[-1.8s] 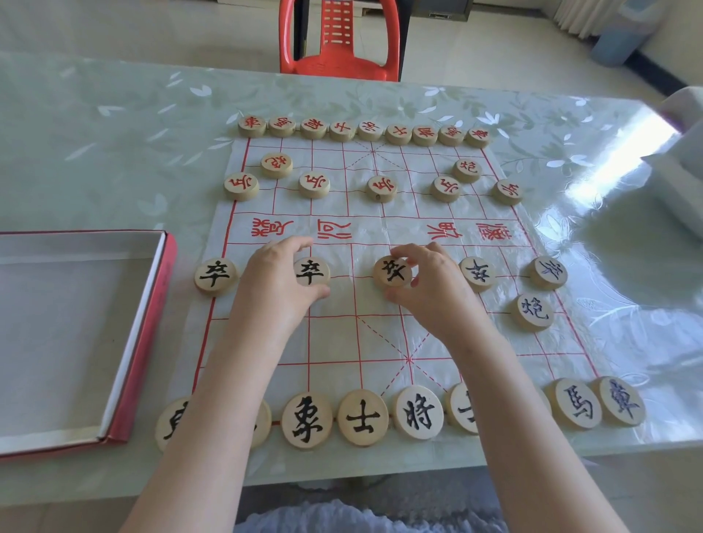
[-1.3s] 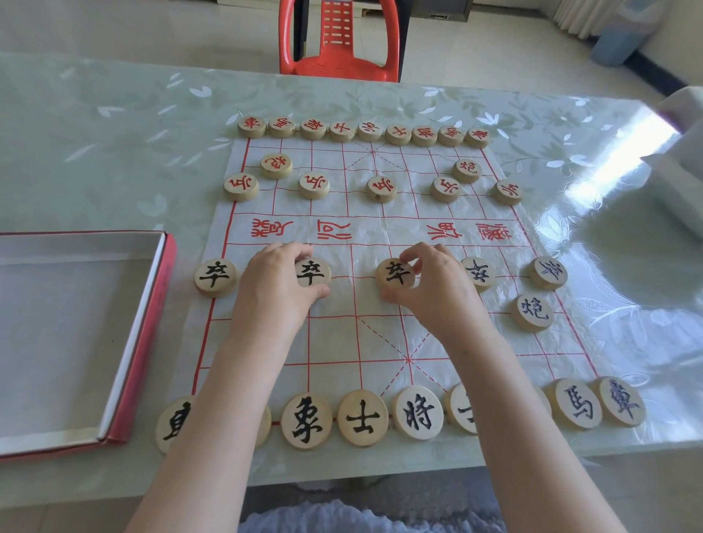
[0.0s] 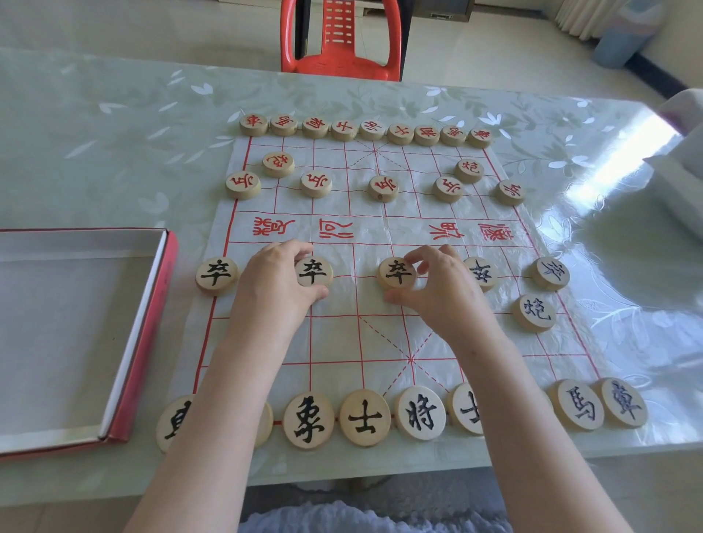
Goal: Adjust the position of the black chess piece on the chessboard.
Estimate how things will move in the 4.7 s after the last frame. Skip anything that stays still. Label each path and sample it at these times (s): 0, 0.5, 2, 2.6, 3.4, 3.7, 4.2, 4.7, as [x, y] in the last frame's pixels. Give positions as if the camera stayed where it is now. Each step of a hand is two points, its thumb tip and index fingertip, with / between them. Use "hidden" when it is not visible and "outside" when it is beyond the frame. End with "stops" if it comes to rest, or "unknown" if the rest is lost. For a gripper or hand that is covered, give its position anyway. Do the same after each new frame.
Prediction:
left hand: [327, 286]/[310, 242] [373, 263]/[361, 226] [516, 286]/[492, 243] [503, 291]/[486, 249] [493, 287]/[484, 247] stops
right hand: [383, 289]/[405, 251] [429, 263]/[444, 237] [538, 277]/[558, 254] [557, 287]/[549, 246] [546, 279]/[558, 251] [552, 281]/[556, 249] [548, 280]/[558, 252] [535, 304]/[545, 287]

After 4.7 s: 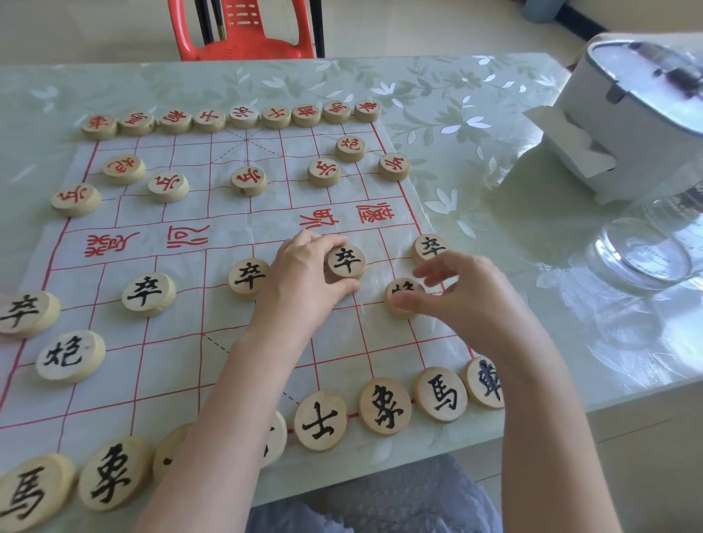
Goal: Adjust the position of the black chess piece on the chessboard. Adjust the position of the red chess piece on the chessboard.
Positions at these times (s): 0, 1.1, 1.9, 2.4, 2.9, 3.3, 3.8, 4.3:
red soldier chess piece: [76, 199] [76, 199] [76, 199] [72, 194] [67, 195] [71, 197] [58, 196] [60, 190]
left hand: [361, 279]/[348, 233] [305, 254]/[296, 219] [48, 195]/[28, 170] [97, 189]/[52, 186] [97, 197]/[61, 176] [91, 204]/[71, 177] [84, 204]/[65, 157] [92, 192]/[58, 176]
right hand: [392, 290]/[412, 268] [348, 262]/[347, 241] [130, 177]/[170, 156] [147, 182]/[181, 169] [136, 198]/[180, 166] [150, 201]/[172, 170] stops

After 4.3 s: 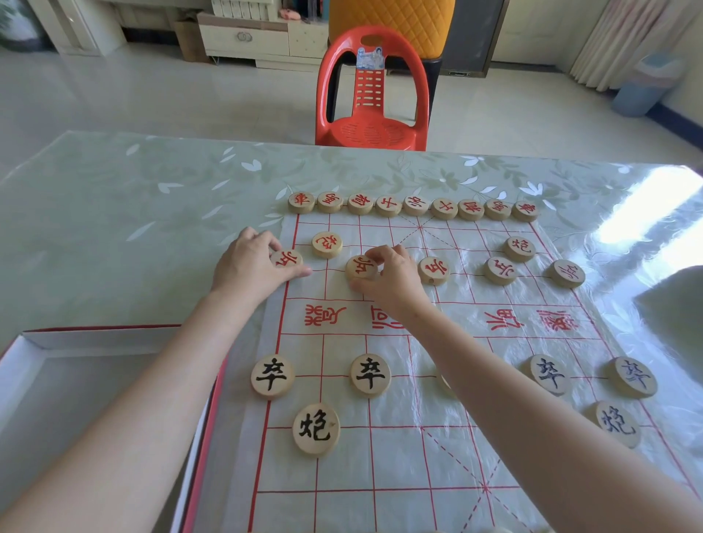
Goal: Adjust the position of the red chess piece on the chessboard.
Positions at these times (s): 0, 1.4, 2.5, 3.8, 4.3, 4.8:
left hand: [312, 266]/[281, 247] [296, 275]/[290, 248] [459, 269]/[426, 243] [442, 284]/[438, 255] [445, 282]/[430, 257] [449, 282]/[425, 257]
right hand: [351, 279]/[367, 251] [353, 279]/[363, 248] [489, 261]/[523, 260] [496, 286]/[496, 253] stops

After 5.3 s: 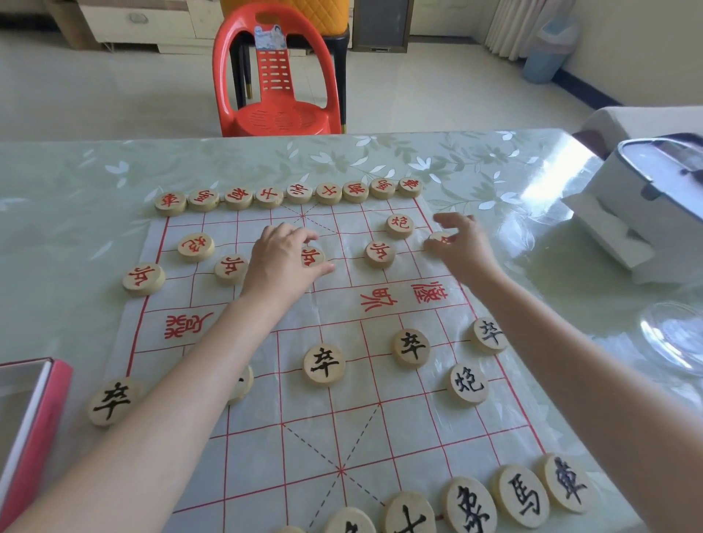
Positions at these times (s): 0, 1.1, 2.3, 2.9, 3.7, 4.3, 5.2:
red cannon chess piece: [196, 247] [196, 247] [196, 247] [196, 247] [202, 247] [206, 247] [210, 250]
left hand: [336, 261]/[316, 232] [328, 271]/[331, 255] [309, 269]/[314, 255] [300, 266]/[308, 254] [230, 257]/[238, 242] [212, 252]/[197, 229] [167, 212]/[159, 183]
right hand: [424, 239]/[432, 213] [431, 249]/[452, 236] [386, 219]/[408, 202] [393, 240]/[401, 208] [373, 228]/[372, 205] [278, 230]/[270, 215] [197, 193]/[211, 169]

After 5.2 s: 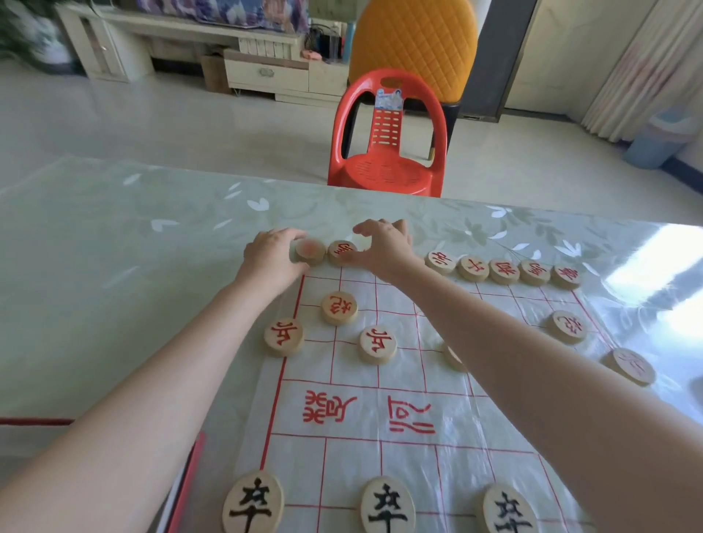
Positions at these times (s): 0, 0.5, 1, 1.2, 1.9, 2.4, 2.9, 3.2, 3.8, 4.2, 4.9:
left hand: [309, 262]/[305, 230] [305, 254]/[322, 235] [325, 257]/[312, 218] [297, 249]/[318, 222] [326, 255]/[308, 231] [318, 257]/[310, 232] [337, 251]/[329, 222] [377, 256]/[375, 226] [403, 258]/[377, 240] [390, 256]/[385, 230] [402, 263]/[390, 236]
right hand: [341, 247]/[355, 223] [330, 257]/[344, 232] [330, 258]/[344, 233] [333, 257]/[345, 233] [339, 255]/[345, 236] [339, 256]/[340, 240] [393, 242]/[394, 218] [405, 259]/[417, 238] [401, 263]/[404, 237] [391, 268]/[408, 239] [444, 259]/[454, 232]

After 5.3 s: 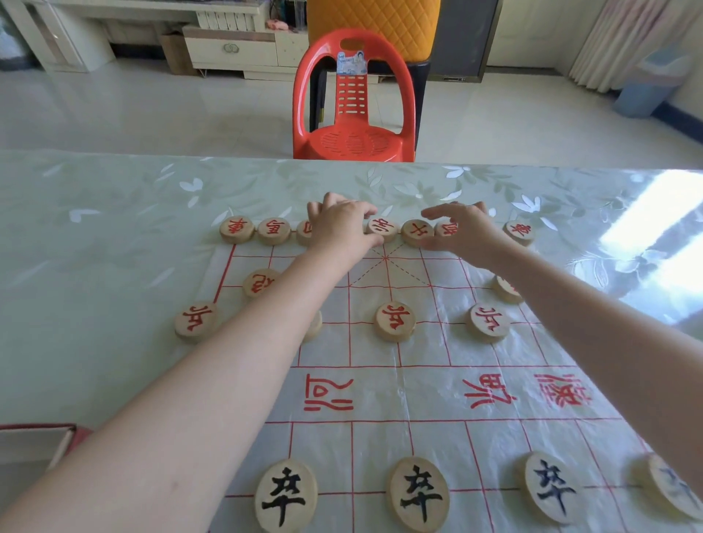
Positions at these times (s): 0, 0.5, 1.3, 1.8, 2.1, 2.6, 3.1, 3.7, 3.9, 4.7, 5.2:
left hand: [386, 232]/[378, 203] [400, 224]/[389, 206] [401, 229]/[384, 213] [396, 229]/[382, 213] [400, 232]/[380, 213] [426, 226]/[416, 197] [455, 227]/[460, 200] [468, 236]/[449, 209] [466, 228]/[452, 217] [478, 238]/[450, 205] [460, 237]/[449, 206]
right hand: [414, 243]/[418, 210] [401, 233]/[415, 217] [411, 235]/[408, 206] [403, 234]/[410, 212] [404, 233]/[410, 210] [493, 225]/[493, 204] [469, 231]/[483, 211] [474, 233]/[487, 206] [473, 232]/[486, 211] [510, 226]/[519, 192] [508, 234]/[507, 215]

